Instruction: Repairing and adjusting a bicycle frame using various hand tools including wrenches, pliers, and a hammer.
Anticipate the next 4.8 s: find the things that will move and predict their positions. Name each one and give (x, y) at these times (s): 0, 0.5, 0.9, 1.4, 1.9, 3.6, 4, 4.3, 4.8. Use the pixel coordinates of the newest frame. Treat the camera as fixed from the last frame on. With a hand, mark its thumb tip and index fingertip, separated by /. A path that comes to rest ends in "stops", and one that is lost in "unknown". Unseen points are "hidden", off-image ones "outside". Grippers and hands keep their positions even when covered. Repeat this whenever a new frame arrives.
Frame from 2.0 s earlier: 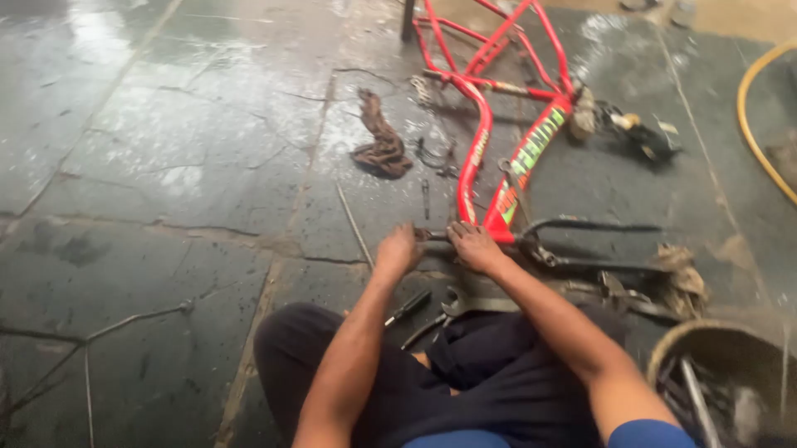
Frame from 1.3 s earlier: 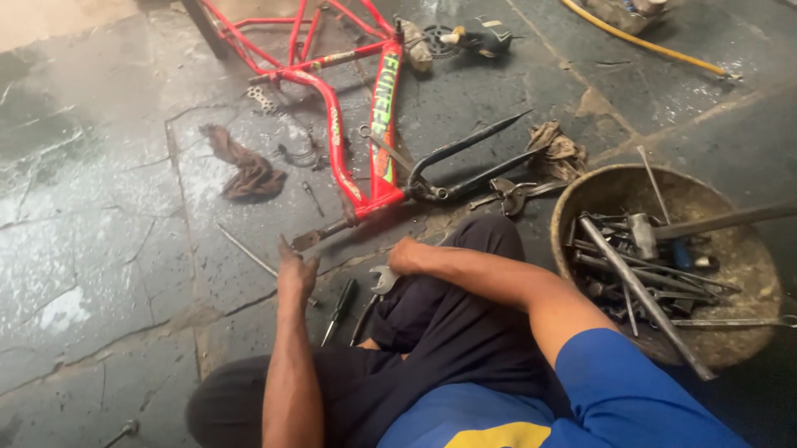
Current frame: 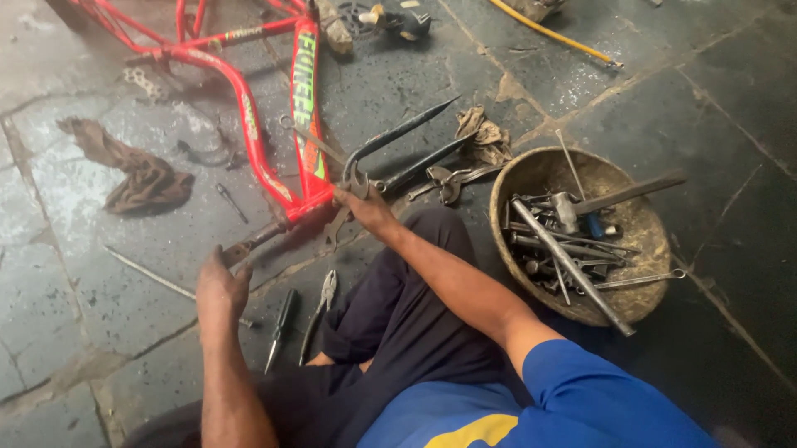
large flat double open-ended wrench: (346, 204) (327, 189) (298, 217) (284, 212) (295, 248) (298, 272) stops
bunch of slim silver spanners: hidden hidden hidden hidden hidden outside (440, 81) (546, 159) (524, 215)
dark metal headset locknut: (283, 224) (283, 224) (283, 224) (283, 224) (269, 207) (278, 229) stops
left hand: (247, 265)/(215, 246) (235, 250)/(213, 247) (239, 249)/(207, 238) (239, 247)/(209, 237) (235, 244)/(214, 240) (258, 258)/(239, 254) (260, 256)/(228, 233) (255, 257)/(220, 239) (250, 266)/(218, 244)
right hand: (338, 189)/(335, 195) (315, 192)/(308, 192) (288, 228)/(290, 219) (272, 226)/(276, 216) (300, 268)/(290, 255) outside (450, 104)/(450, 111) (547, 176)/(559, 179) (397, 185)/(402, 161)

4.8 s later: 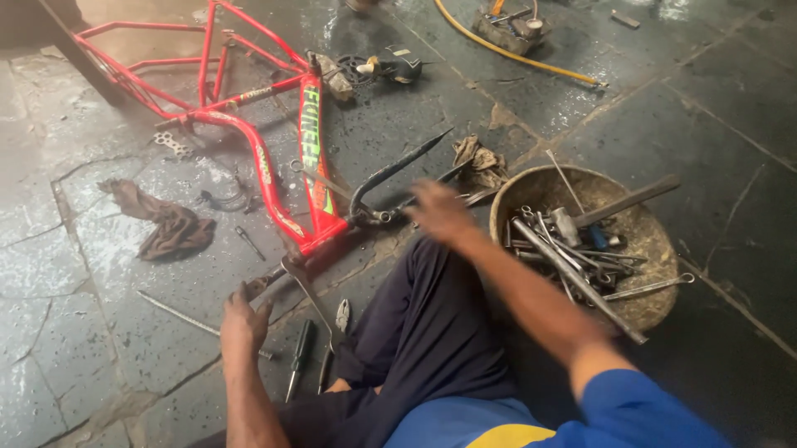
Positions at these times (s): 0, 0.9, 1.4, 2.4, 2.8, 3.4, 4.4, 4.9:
large flat double open-ended wrench: (315, 304) (315, 304) (315, 304) (320, 298) (321, 297) (313, 291) (298, 286) (289, 284)
dark metal headset locknut: (290, 263) (290, 263) (290, 263) (287, 260) (288, 261) (277, 266) (253, 276) (267, 268)
left hand: (269, 302)/(237, 282) (188, 315)/(185, 279) (185, 307)/(177, 301) (224, 293)/(200, 292) (227, 293)/(203, 292) (234, 292)/(204, 291) (254, 303)/(222, 298) (261, 302)/(234, 293)
right hand: (404, 211)/(407, 189) (360, 213)/(338, 226) (304, 334)/(316, 309) (313, 306)/(311, 297) (315, 305)/(311, 295) (308, 294)/(308, 290) unknown

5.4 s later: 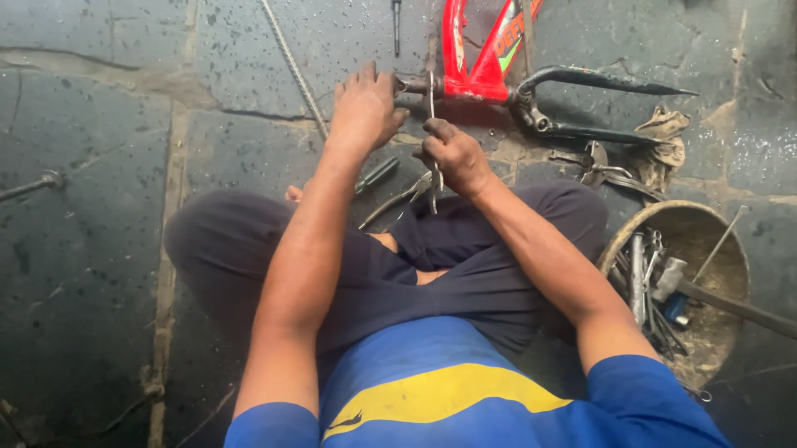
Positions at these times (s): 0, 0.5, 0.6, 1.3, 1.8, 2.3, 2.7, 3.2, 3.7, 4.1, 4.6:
large flat double open-ended wrench: (433, 141) (432, 142) (433, 141) (491, 29) (444, 135) (445, 54) (522, 10) (431, 104) (364, 172) (364, 169) (369, 173)
left hand: (404, 115)/(389, 85) (404, 117)/(390, 87) (404, 117)/(391, 87) (405, 116)/(389, 82) (404, 116)/(390, 79) (405, 120)/(389, 82) (412, 112)/(404, 71) (400, 109)/(414, 82) (382, 106)/(376, 77) (371, 90)/(360, 86) (373, 95)/(369, 86)
right hand: (421, 154)/(430, 144) (416, 152)/(431, 144) (418, 150)/(431, 140) (470, 20)/(472, 31) (432, 145)/(442, 137) (444, 34)/(454, 34) outside/(499, 9) (432, 163)/(436, 163) (382, 185)/(384, 175) (372, 189)/(378, 177) (372, 188)/(377, 174)

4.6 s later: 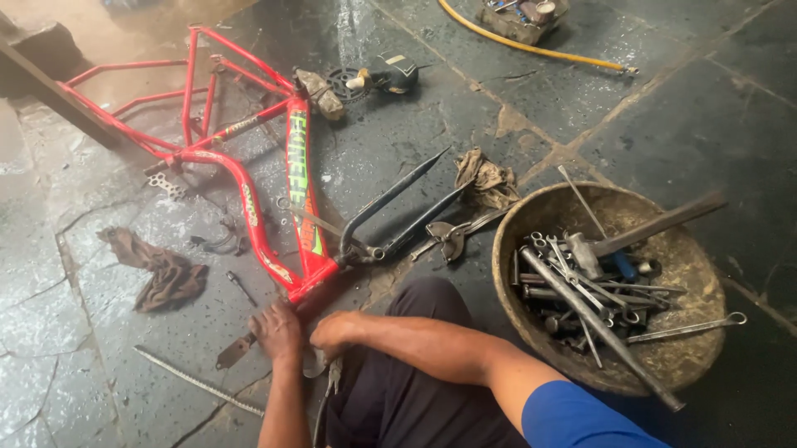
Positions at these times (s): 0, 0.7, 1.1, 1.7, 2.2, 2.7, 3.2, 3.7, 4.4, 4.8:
large flat double open-ended wrench: (331, 351) (339, 351) (336, 354) (336, 357) (338, 354) (339, 351) (339, 351) (349, 343) stops
right hand: (330, 366)/(330, 350) (329, 366)/(331, 351) (323, 371)/(326, 356) (325, 369)/(329, 354) (322, 368)/(327, 354) (327, 365)/(331, 350) (327, 361)/(331, 348) (337, 232)/(316, 233) (386, 196)/(345, 203) (386, 205)/(370, 192)

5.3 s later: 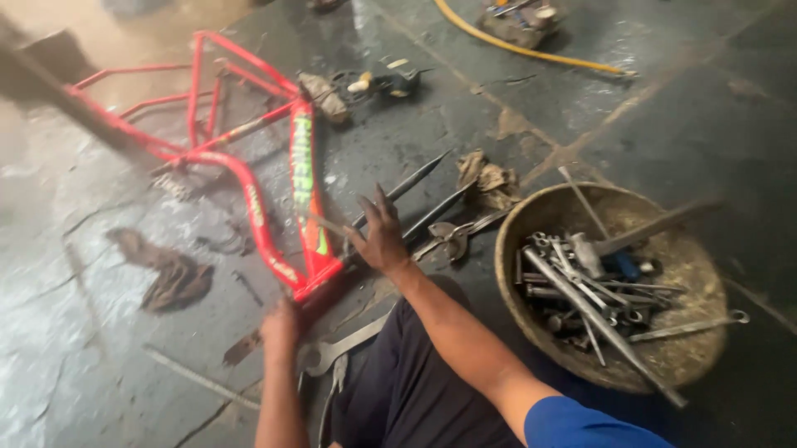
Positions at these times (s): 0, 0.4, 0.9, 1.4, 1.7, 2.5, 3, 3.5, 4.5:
dark metal headset locknut: hidden hidden (294, 289) (294, 289) (294, 289) (311, 295) (319, 275) (326, 277) (305, 294)
left hand: (290, 309)/(284, 309) (297, 311)/(286, 310) (312, 335)/(296, 309) (210, 337)/(150, 337) (250, 327)/(206, 327) (261, 326)/(235, 312) (267, 322)/(197, 321) (283, 316)/(222, 311) (250, 330)/(186, 347)
right hand: (351, 231)/(366, 194) (338, 280)/(345, 254) (336, 288)/(339, 269) (319, 292)/(303, 263) (330, 289)/(319, 259) (328, 292)/(317, 273) (327, 272)/(313, 260) (334, 283)/(324, 268) (320, 301)/(299, 284)

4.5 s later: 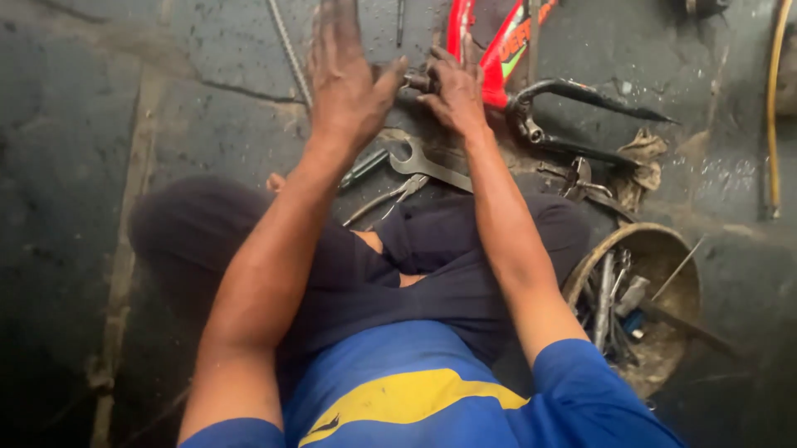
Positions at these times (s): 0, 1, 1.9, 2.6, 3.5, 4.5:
left hand: (401, 61)/outside (404, 55)/outside (387, 30)/outside (387, 34)/outside (389, 36)/outside (396, 41)/outside
right hand: (421, 101)/(429, 64) (435, 65)/(454, 32) (430, 86)/(439, 53) (421, 88)/(437, 50) (421, 92)/(434, 52) (430, 80)/(451, 29)

